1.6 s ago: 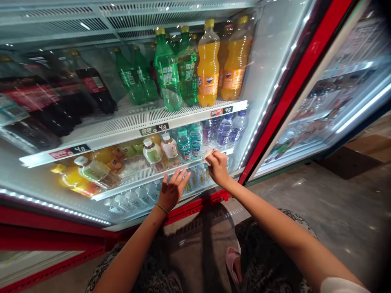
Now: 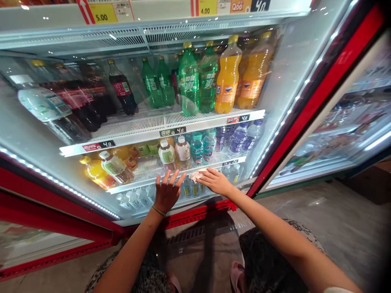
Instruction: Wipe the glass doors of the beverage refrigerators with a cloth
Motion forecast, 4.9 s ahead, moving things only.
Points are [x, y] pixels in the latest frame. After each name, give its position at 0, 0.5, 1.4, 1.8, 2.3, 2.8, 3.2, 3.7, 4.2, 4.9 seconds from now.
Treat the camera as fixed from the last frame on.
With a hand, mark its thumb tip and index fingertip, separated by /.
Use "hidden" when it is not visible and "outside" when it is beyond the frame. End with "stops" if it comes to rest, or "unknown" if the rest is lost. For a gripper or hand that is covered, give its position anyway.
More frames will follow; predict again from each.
small white cloth: [197, 177] [207, 180] [233, 162] [232, 168] [230, 168] [239, 164] [259, 165] [267, 161] [265, 159] [248, 173]
left hand: [177, 184]/[185, 174] [196, 183]/[203, 173] [203, 186]/[211, 176] [202, 186]/[209, 176] [202, 184]/[209, 174] [202, 186]/[211, 176] [208, 188]/[217, 179] [210, 188]/[218, 178] [209, 187]/[218, 176] [213, 193]/[222, 183]
right hand: [207, 179]/[197, 179] [215, 183]/[207, 183] [235, 165]/[232, 162] [230, 167]/[234, 172] [228, 169]/[230, 172] [237, 169]/[235, 169] [253, 168]/[253, 167] [259, 163]/[261, 161] [257, 163]/[257, 160] [246, 176]/[247, 171]

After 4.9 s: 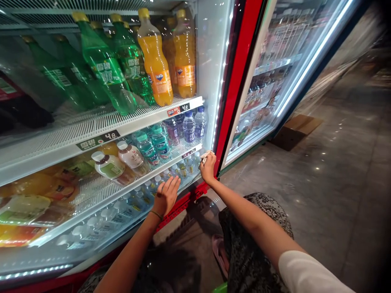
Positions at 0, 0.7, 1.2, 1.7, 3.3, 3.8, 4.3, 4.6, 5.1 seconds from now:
small white cloth: [204, 159] [183, 186] [196, 178] [198, 176] [193, 181] [194, 180] [195, 180] [188, 174] [210, 152]
left hand: [176, 190]/[182, 178] [169, 199]/[176, 188] [165, 205]/[172, 193] [179, 195]/[184, 183] [173, 191]/[180, 178] stops
right hand: [204, 162]/[203, 157] [184, 191]/[182, 188] [198, 172]/[200, 171] [199, 172]/[201, 171] [196, 175]/[196, 173] unknown

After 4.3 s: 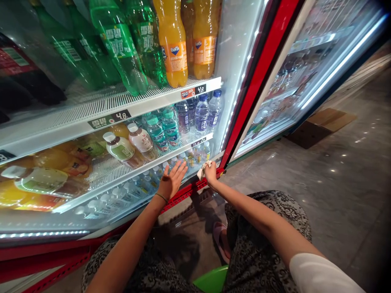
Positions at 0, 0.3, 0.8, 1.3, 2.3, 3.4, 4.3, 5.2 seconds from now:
small white cloth: [203, 169] [197, 163] [222, 142] [228, 133] [199, 156] [154, 126] [112, 166] outside
left hand: [180, 178]/[189, 167] [180, 178]/[189, 167] [178, 179]/[187, 168] [179, 178]/[187, 167] [173, 178]/[180, 166] [109, 190]/[104, 177] [57, 207]/[33, 197] [22, 252]/outside
right hand: [205, 163]/[206, 161] [196, 167]/[194, 164] [219, 148]/[219, 140] [216, 144]/[222, 131] [196, 165]/[187, 160] [137, 149]/[128, 137] [96, 183]/[74, 191] outside

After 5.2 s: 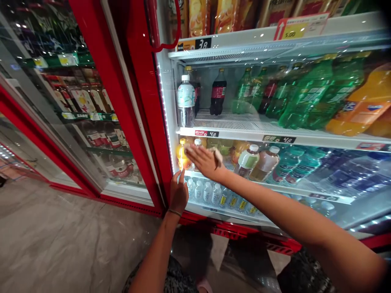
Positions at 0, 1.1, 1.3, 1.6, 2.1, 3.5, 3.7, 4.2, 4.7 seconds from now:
small white cloth: [211, 155] [267, 151] [249, 183] [322, 162] [332, 185] outside [376, 164] [380, 163] outside
left hand: [185, 183]/[184, 171] [191, 182]/[193, 171] [213, 176]/[217, 166] [235, 166]/[241, 154] [273, 170]/[283, 159] [301, 171]/[317, 155] [314, 173]/[330, 154] [314, 174]/[332, 155] [318, 176]/[334, 155]
right hand: [198, 161]/[185, 154] [236, 157]/[229, 144] [238, 188]/[224, 184] [282, 166]/[273, 156] [313, 193]/[297, 186] [378, 164]/[358, 157] [370, 169]/[354, 160] [378, 167]/[365, 157] [387, 170]/[371, 158]

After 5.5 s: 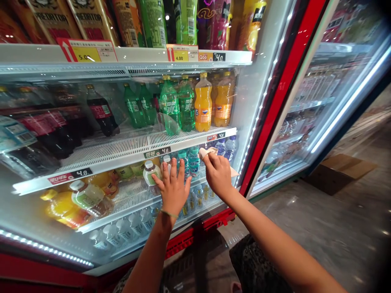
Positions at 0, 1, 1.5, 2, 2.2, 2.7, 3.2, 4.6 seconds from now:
small white cloth: [209, 153] [203, 150] [214, 144] [253, 134] [218, 147] [257, 135] [250, 163] [250, 154]
left hand: [189, 176]/[182, 161] [188, 177]/[182, 161] [191, 175]/[185, 160] [202, 175]/[202, 160] [203, 174]/[202, 158] [215, 179]/[218, 164] [214, 185]/[219, 171] [194, 190]/[194, 175]
right hand: [208, 160]/[201, 154] [204, 161]/[196, 153] [214, 152]/[207, 146] [249, 145]/[246, 134] [219, 158]/[210, 149] [252, 146]/[248, 135] [245, 170]/[245, 160] [246, 159]/[246, 155]

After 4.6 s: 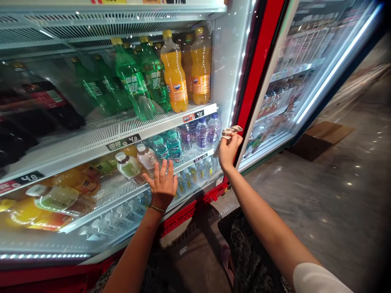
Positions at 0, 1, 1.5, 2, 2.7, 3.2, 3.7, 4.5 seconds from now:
small white cloth: [231, 132] [232, 140] [192, 155] [176, 154] [211, 151] [227, 150] [227, 166] [215, 175]
left hand: [174, 176]/[170, 162] [176, 176]/[172, 162] [162, 183]/[156, 170] [158, 183]/[149, 172] [184, 177]/[183, 164] [194, 181]/[198, 168] [192, 183]/[197, 170] [189, 187]/[193, 174]
right hand: [226, 137]/[226, 134] [227, 146]/[226, 142] [189, 162]/[185, 159] [176, 160]/[170, 159] [208, 157]/[204, 155] [223, 156]/[222, 153] [223, 172]/[223, 168] [214, 176]/[215, 173]

